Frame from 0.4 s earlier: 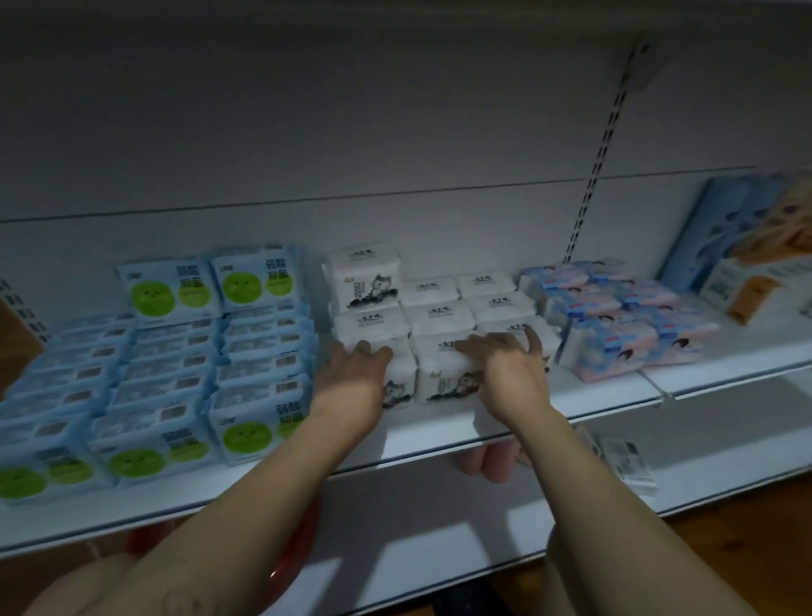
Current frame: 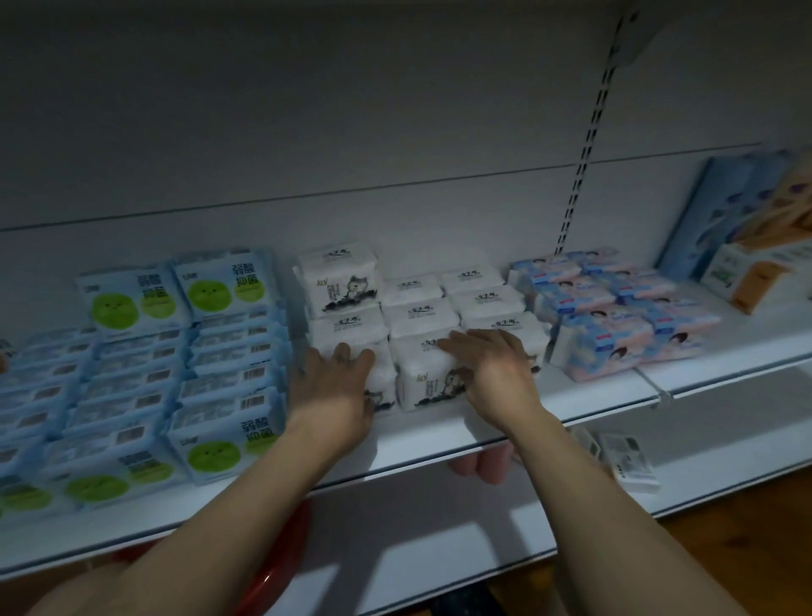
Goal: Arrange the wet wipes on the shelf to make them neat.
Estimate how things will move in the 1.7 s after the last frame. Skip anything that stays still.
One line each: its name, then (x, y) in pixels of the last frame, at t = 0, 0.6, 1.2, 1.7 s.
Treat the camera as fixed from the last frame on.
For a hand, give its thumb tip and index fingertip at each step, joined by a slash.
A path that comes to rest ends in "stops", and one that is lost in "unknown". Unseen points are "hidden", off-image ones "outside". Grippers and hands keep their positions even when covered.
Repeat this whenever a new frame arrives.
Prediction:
left hand: (372, 392)/(366, 351) (451, 372)/(434, 324) (502, 388)/(483, 318) (599, 378)/(614, 352)
right hand: (467, 385)/(442, 343) (468, 354)/(501, 316) (560, 328)/(598, 287) (675, 326)/(695, 319)

